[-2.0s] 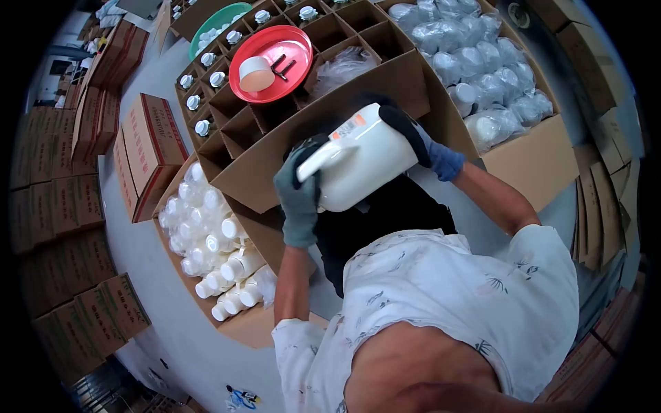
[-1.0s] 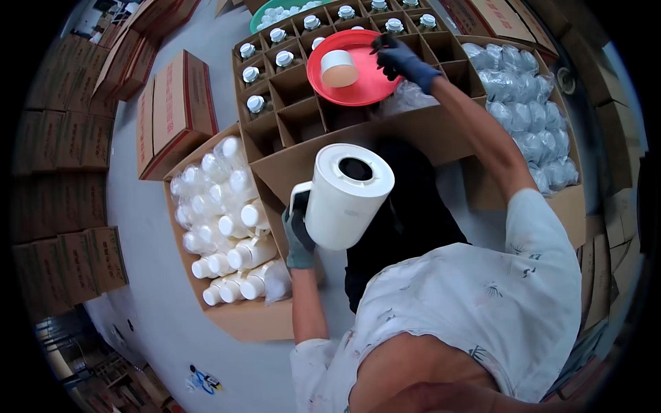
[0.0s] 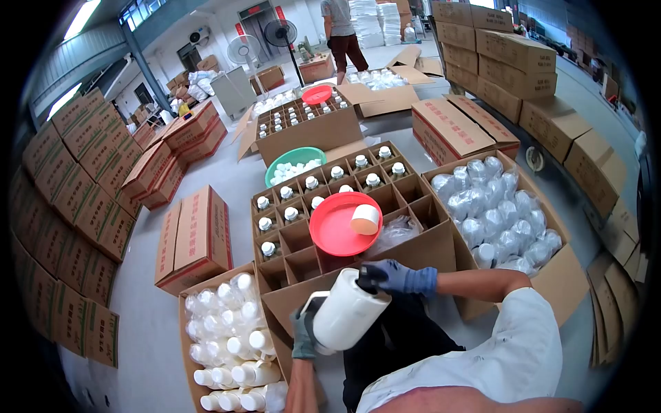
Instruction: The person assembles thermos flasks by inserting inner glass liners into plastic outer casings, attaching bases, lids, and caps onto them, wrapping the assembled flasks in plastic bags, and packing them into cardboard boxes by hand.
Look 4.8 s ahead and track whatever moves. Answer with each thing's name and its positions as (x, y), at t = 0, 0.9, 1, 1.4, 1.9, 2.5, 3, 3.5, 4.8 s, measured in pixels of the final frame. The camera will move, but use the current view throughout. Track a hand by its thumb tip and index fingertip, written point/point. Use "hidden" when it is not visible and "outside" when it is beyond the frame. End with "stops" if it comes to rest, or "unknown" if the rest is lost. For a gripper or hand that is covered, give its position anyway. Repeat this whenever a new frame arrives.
cream thermos flask: (347, 312) (376, 345) (381, 349) (384, 346) (389, 353) (399, 356) (393, 348) stops
cream cup cap: (366, 219) (358, 222) (355, 223) (348, 242) (372, 306) (377, 312) (379, 306) stops
two-pronged metal key tool: (367, 281) (348, 245) (347, 243) (341, 230) stops
clear plastic bag: hidden hidden hidden hidden hidden hidden (506, 246) (532, 255) (373, 267)
left hand: (314, 305)/(319, 301) (363, 321)/(348, 294) (369, 324)/(353, 300) (366, 333)/(346, 310) (376, 331)/(348, 307) (396, 335)/(362, 309) (385, 346)/(377, 318) (340, 322)/(331, 307) (342, 299)/(345, 290)
right hand: (365, 283)/(361, 277) (356, 211)/(355, 203) (349, 214)/(348, 206) (345, 246)/(343, 218) (376, 312)/(366, 292) (377, 314)/(372, 295) (494, 241)/(497, 239) (542, 249)/(541, 246) (404, 268)/(399, 244)

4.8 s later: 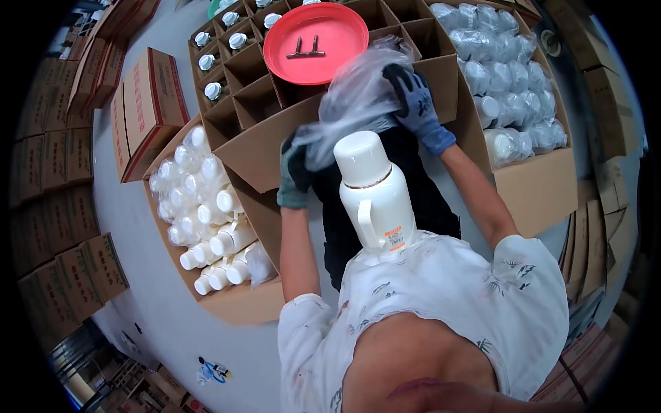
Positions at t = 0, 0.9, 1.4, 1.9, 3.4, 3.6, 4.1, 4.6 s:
cream thermos flask: (378, 209) (384, 207) (398, 131) (504, 95) (492, 111) stops
cream cup cap: (362, 158) (361, 145) (346, 80) (511, 70) hidden hidden hidden hidden
clear plastic bag: (353, 101) (385, 200) (395, 127) (506, 92) (492, 111) stops
grey thermos casing: (486, 112) (486, 112) (493, 107) (568, 167) (313, 159) (361, 187) (367, 191) (371, 191)
grey cup cap: (490, 107) (490, 107) (505, 97) (598, 183) (361, 34) (339, 40) (342, 44) (345, 48)
grey round thermos base: hidden hidden hidden (559, 153) (268, 129) (347, 163) (359, 163) (362, 160)
left hand: (310, 144)/(313, 130) (361, 213)/(351, 196) (368, 166)/(369, 152) (507, 105)/(500, 105) (238, 151)/(257, 138) (303, 165)/(332, 160) (335, 162)/(347, 152) (331, 159)/(340, 149)
right hand: (394, 103)/(391, 70) (482, 170)/(481, 153) (491, 119)/(487, 116) (570, 201)/(573, 198) (361, 65)/(379, 4) (337, 62)/(327, 29) (293, 189)/(88, 65) (414, 335)/(358, 337)

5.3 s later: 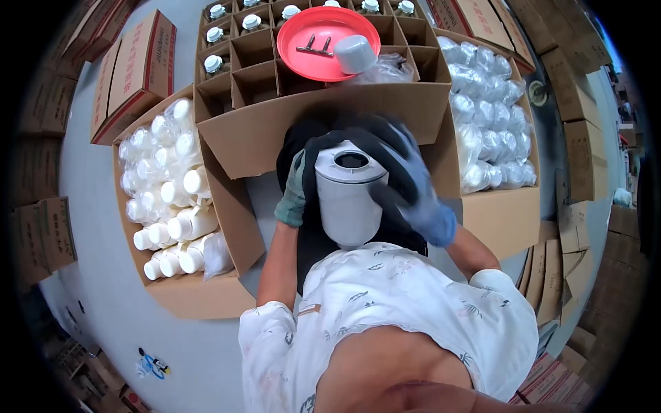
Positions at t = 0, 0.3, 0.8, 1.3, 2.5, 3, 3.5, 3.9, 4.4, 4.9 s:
grey thermos casing: (350, 198) (349, 196) (344, 190) (344, 190) (344, 190) (344, 190) (344, 192) (310, 233) (283, 213) (289, 192)
grey round thermos base: (351, 162) (349, 159) (348, 154) (300, 92) (267, 81) stops
silver glass liner: hidden hidden hidden hidden (406, 10) (409, 1) (317, 108) (297, 160) (283, 198) (294, 143)
left hand: (320, 156)/(329, 141) (293, 167)/(295, 152) (308, 182)/(300, 142) (278, 111)/(311, 103) (284, 106)/(268, 74) (331, 66)/(304, 24) (300, 107)/(272, 50) (288, 237)/(269, 218) (288, 228)/(277, 204) (298, 215)/(283, 194)
right hand: (365, 194)/(351, 165) (390, 167)/(379, 149) (385, 149)/(377, 125) (315, 113)/(305, 72) (399, 10)/outside (463, 19)/(450, 14) (371, 129)/(362, 109) (372, 243)/(371, 200) (325, 240)/(273, 176) (294, 196)/(278, 121)

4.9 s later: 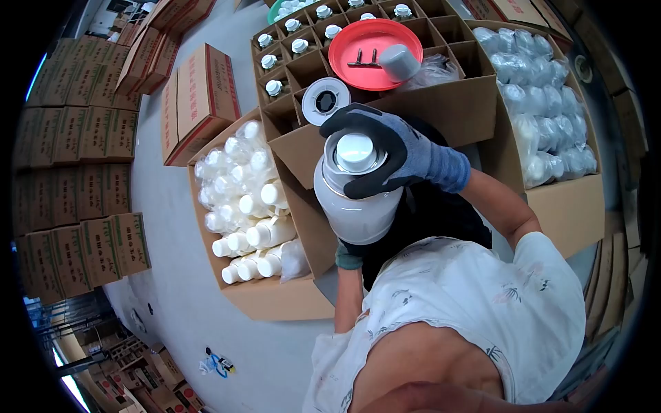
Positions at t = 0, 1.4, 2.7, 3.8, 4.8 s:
grey thermos casing: (357, 196) (402, 200) (404, 192) (426, 198) (442, 184)
grey round thermos base: (326, 101) (326, 101) (353, 71) (437, 171) (474, 162)
silver glass liner: (355, 151) (391, 170) (398, 176) hidden hidden
left hand: (367, 217)/(353, 199) (401, 169)/(396, 161) (390, 111)/(366, 72) (391, 173)/(389, 153) (416, 187)/(418, 162)
right hand: (351, 192)/(331, 133) (412, 154)/(379, 132) (372, 90)/(346, 75) (431, 166)/(416, 151) (472, 154)/(459, 139)

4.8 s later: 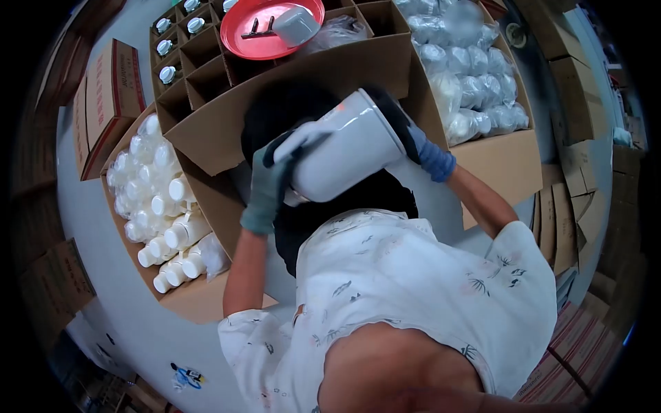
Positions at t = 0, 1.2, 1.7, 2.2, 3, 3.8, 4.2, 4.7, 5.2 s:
two-pronged metal key tool: (259, 30) (259, 30) (259, 30) (259, 30) (255, 34) (280, 105) (304, 68) (280, 18) (274, 24)
grey thermos casing: (341, 151) (287, 130) (202, 105) (216, 71) (242, 158) (270, 152) (263, 125) (306, 182) (333, 179)
grey cup cap: (295, 26) (295, 26) (285, 26) (288, 92) hidden hidden (196, 188) (259, 113) (310, 113)
grey round thermos base: (382, 122) (316, 89) (158, 84) (159, 59) (231, 126) (280, 117) (291, 91) hidden hidden
left hand: (311, 158)/(311, 130) (235, 127)/(236, 110) (198, 147)/(206, 125) (225, 111)/(238, 86) (186, 171)/(202, 158) (216, 160)/(219, 151) (215, 150)/(213, 128) (303, 162)/(314, 139) (341, 149)/(335, 126)
right hand: (379, 113)/(364, 99) (304, 80)/(286, 53) (274, 37)/(269, 5) (281, 115)/(286, 78) (257, 36)/(247, 26) (277, 111)/(253, 84) (289, 77)/(283, 76) (298, 11)/(300, 4) (472, 93)/(484, 97)

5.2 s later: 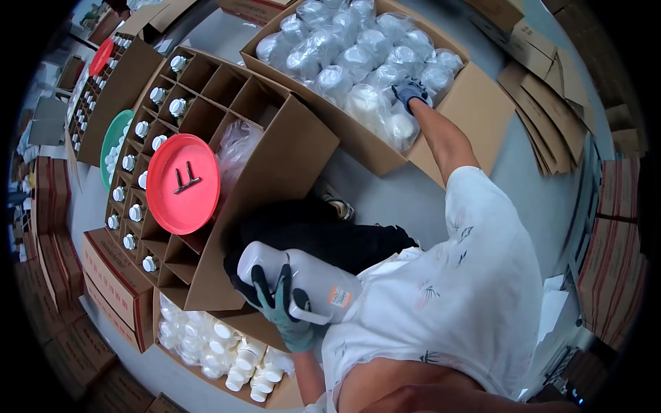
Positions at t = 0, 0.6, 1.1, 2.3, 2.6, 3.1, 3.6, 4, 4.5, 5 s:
grey thermos casing: (318, 287) (320, 288) (320, 288) (321, 294) (307, 336) (257, 372) (255, 345) stops
grey cup cap: (261, 264) (265, 275) (265, 275) (265, 275) (280, 353) (264, 348) (252, 345) stops
clear plastic bag: (405, 88) (270, 74) (157, 227) (301, 287) (301, 345) (255, 374) (255, 345) stops
cream thermos casing with cap: (248, 353) (248, 353) (248, 353) (248, 353) (248, 353) (248, 353) (248, 353) (249, 350) (231, 368) (293, 291)
left hand: (298, 293)/(283, 272) (224, 291)/(197, 273) (178, 235)/(166, 232) (298, 333)/(269, 326) (316, 354)/(306, 345) (272, 374)/(270, 373) (259, 357)/(262, 353) (268, 352)/(265, 353) (239, 405)/(232, 396) (239, 299)/(237, 281)
right hand: (391, 84)/(404, 76) (309, 37)/(290, 44) (115, 234)/(94, 231) (379, 271)/(360, 268) (315, 336)/(294, 326) (271, 341)/(257, 344) (249, 319)/(237, 320) (250, 317)/(237, 318) (236, 349)/(204, 339) (284, 291)/(264, 276)

